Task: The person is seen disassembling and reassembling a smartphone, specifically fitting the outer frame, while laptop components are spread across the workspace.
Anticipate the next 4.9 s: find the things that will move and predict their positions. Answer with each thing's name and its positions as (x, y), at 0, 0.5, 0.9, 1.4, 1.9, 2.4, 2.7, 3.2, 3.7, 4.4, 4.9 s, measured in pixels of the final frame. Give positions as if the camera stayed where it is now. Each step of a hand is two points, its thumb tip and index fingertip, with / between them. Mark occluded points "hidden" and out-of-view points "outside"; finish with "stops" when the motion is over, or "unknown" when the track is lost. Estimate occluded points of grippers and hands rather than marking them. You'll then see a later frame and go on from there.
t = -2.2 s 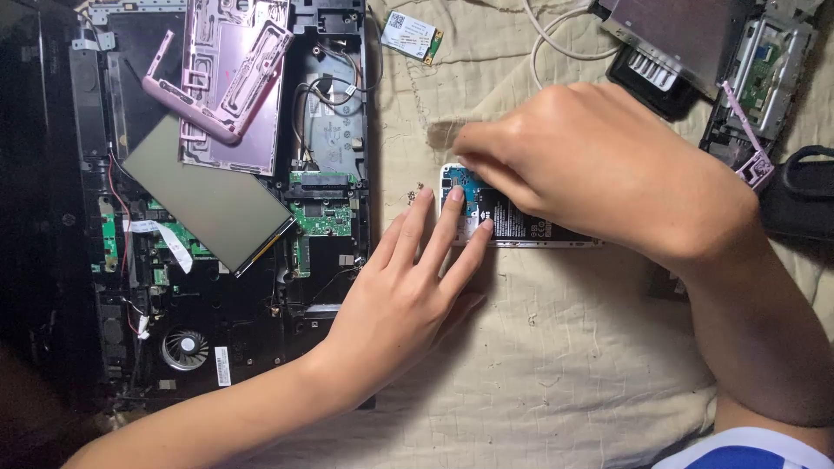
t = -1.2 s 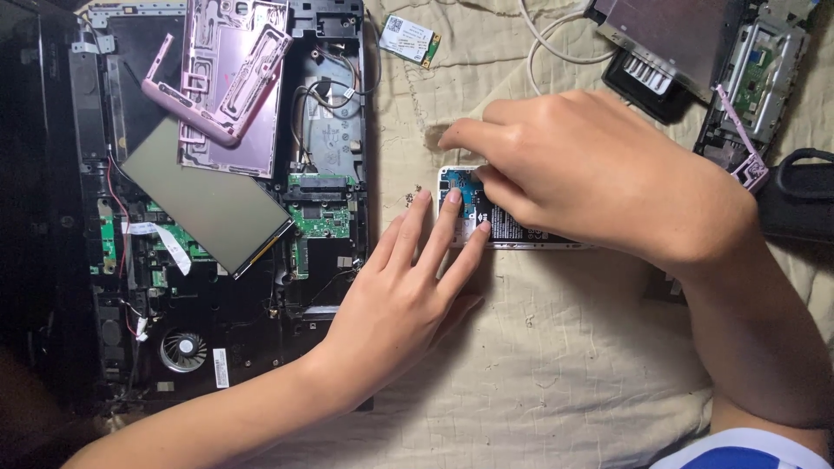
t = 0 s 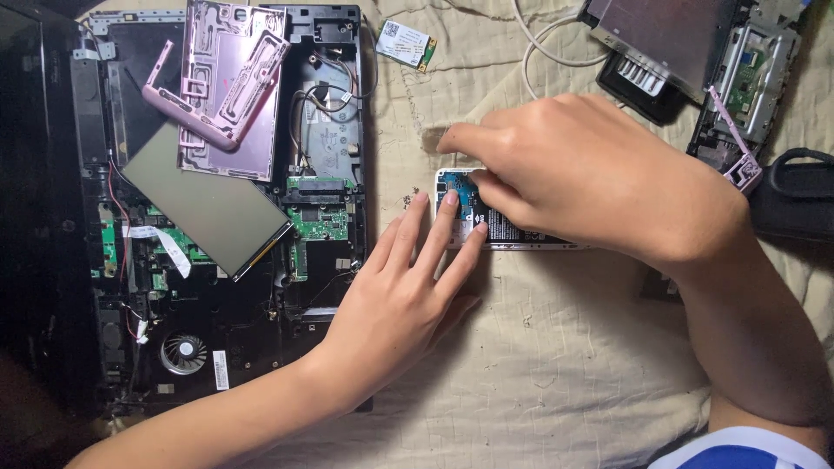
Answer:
right hand: (485, 182)/(444, 146) (480, 182)/(442, 147) (468, 172)/(451, 152) (480, 172)/(454, 152) (482, 178)/(445, 148) (473, 185)/(472, 169) (482, 182)/(462, 161) (482, 177)/(474, 163) (478, 175)/(495, 177) (487, 180)/(463, 161) (474, 176)/(473, 164)

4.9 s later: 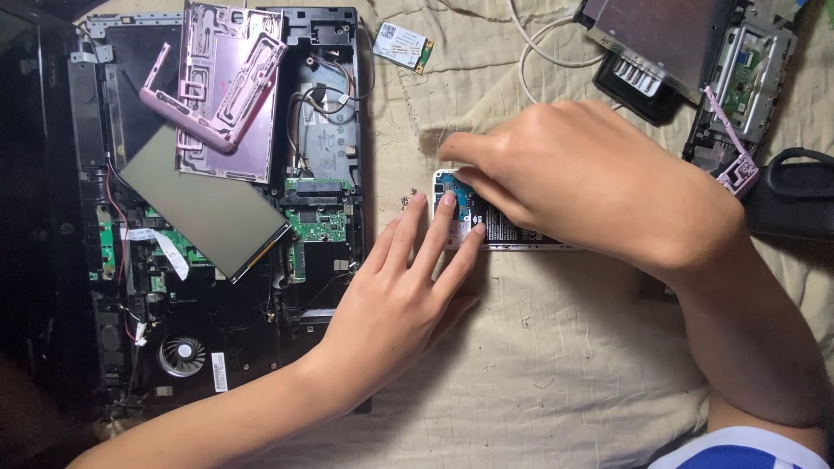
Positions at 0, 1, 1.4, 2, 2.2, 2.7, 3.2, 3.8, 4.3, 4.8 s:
left hand: (446, 280)/(478, 227) (463, 284)/(477, 228) (453, 281)/(478, 228) (468, 286)/(479, 227) (467, 285)/(478, 226) (455, 280)/(478, 227) (475, 290)/(478, 226) (457, 284)/(477, 227) (458, 283)/(478, 228) (473, 289)/(476, 228)
right hand: (469, 177)/(469, 165) (477, 185)/(450, 158) (487, 187)/(464, 165) (494, 187)/(459, 161) (475, 180)/(485, 170) (488, 184)/(454, 156) (481, 176)/(506, 174) (479, 165)/(469, 148) (442, 162)/(461, 161) (420, 164)/(425, 151)

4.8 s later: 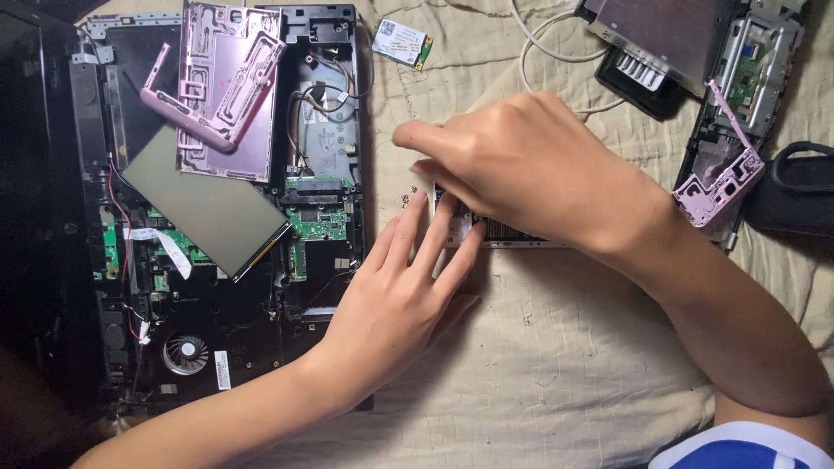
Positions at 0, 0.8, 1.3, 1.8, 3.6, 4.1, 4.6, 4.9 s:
pink L-shaped phone frame piece: (222, 108) (222, 108) (222, 108) (222, 108) (222, 108) (236, 112) (379, 208) (467, 195)
white precision screwdriver: hidden (558, 148) (613, 158) (750, 132) (741, 97) (703, 136) (657, 185) (624, 219)
left hand: (475, 286)/(477, 225) (459, 293)/(473, 259) (451, 304)/(469, 259) (454, 313)/(492, 280) (394, 248)/(420, 213) (250, 136)/(155, 38) (366, 209)/(303, 102) (484, 247)/(420, 111)
right hand: (421, 162)/(426, 149) (526, 142)/(523, 106) (592, 130)/(597, 114) (740, 100)/(733, 146) (780, 114)/(754, 95) unknown

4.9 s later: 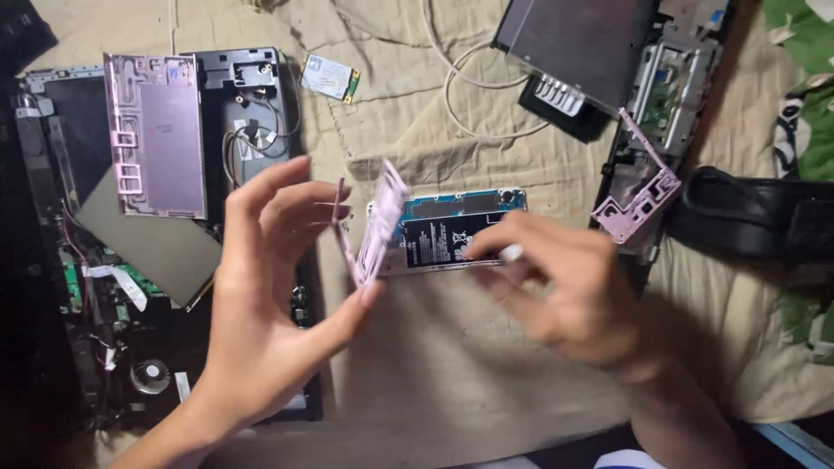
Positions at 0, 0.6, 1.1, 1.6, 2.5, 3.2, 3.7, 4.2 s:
pink L-shaped phone frame piece: (375, 232) (451, 239) (500, 221) (486, 212) (485, 208) stops
white precision screwdriver: (512, 254) (511, 266) hidden hidden hidden (530, 225) (526, 222) hidden
left hand: (377, 289)/(308, 170) (448, 304)/(367, 215) (448, 289)/(451, 262) (419, 277)/(459, 252) (413, 269)/(456, 232) (404, 263)/(455, 229) (410, 261)/(450, 226) (410, 270)/(452, 229)
right hand: (476, 269)/(471, 259) (472, 259)/(479, 259) (522, 211)/(499, 192) (491, 257)/(485, 177) (500, 267)/(488, 181) (520, 270)/(504, 183) (503, 264)/(501, 178) (500, 260)/(501, 183)

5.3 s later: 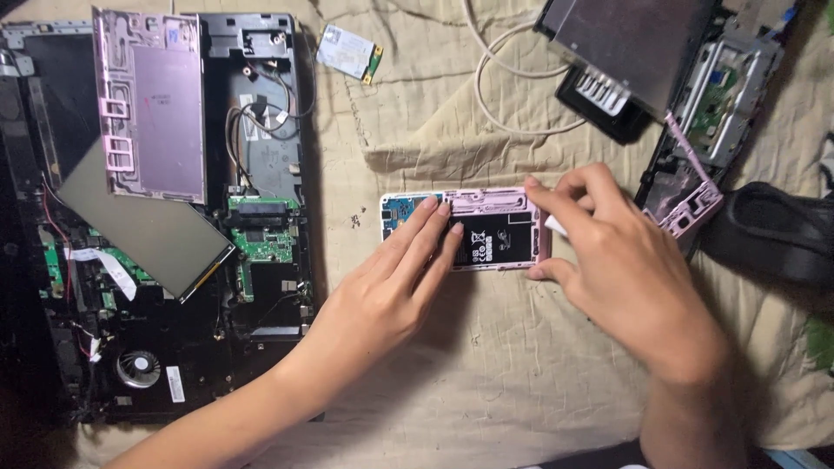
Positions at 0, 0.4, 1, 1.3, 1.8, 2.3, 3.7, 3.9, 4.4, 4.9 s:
opened Samsung smartphone: (465, 231) (465, 231) (465, 231) (462, 223) (506, 295) (464, 348) (449, 360) (454, 364) (483, 380) (545, 266)
pink L-shaped phone frame piece: (506, 208) (509, 211) (505, 208) (499, 195) (554, 271) (524, 344) (466, 362) (469, 366) (498, 374) (557, 162)
white precision screwdriver: (556, 227) (548, 239) (534, 261) (526, 272) (604, 419) hidden hidden hidden (602, 389) (682, 247)
left hand: (415, 266)/(457, 228) (415, 267)/(463, 234) (406, 269)/(464, 234) (421, 261)/(465, 230) (436, 306)/(458, 273) (441, 385)/(476, 336) (418, 381)/(424, 356) (421, 380)/(426, 359) (441, 383)/(457, 356) (459, 354)/(463, 317)
right hand: (529, 278)/(528, 183) (532, 280)/(530, 187) (547, 269)/(519, 206) (535, 259)/(525, 219) (613, 401)/(564, 323) (473, 440)/(479, 385) (494, 364)/(475, 320) (501, 371)/(473, 325) (594, 437)/(523, 342) (646, 228)/(624, 272)

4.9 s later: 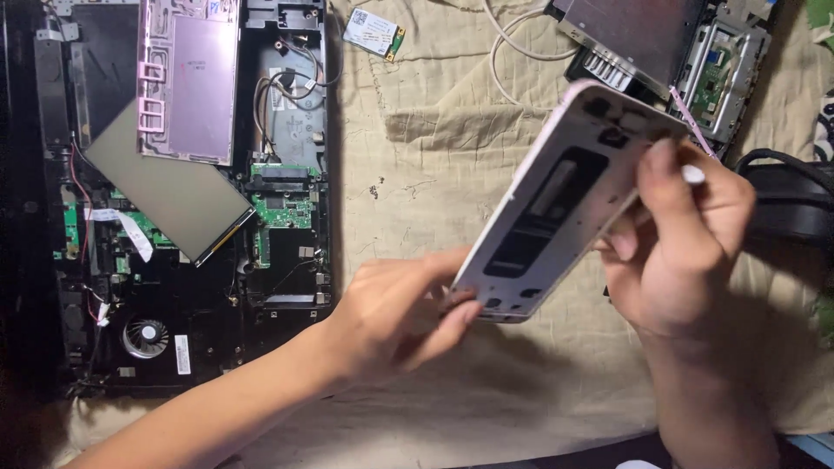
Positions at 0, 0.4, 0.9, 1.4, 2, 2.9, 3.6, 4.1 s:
opened Samsung smartphone: (558, 206) (505, 194) (490, 189) (504, 198) (551, 324) (475, 316) (482, 243) (495, 244)
pink L-shaped phone frame piece: (568, 102) (555, 80) (551, 91) (547, 101) (681, 291) (561, 343) (554, 261) (575, 262)
white precision screwdriver: (688, 176) (616, 209) (592, 210) (595, 219) hidden hidden hidden hidden
left hand: (474, 303)/(478, 262) (434, 261)/(429, 206) (431, 253)/(424, 195) (423, 270)/(416, 216) (449, 329)/(461, 318) (422, 345)/(430, 345) (432, 315)/(438, 305) (462, 322)/(471, 316)
right hand: (654, 159)/(634, 211) (601, 169)/(594, 209) (582, 158)/(569, 169) (591, 166)/(581, 197) (556, 309)/(482, 282) (507, 301)/(479, 265) (526, 232)/(506, 201) (530, 218)/(512, 194)

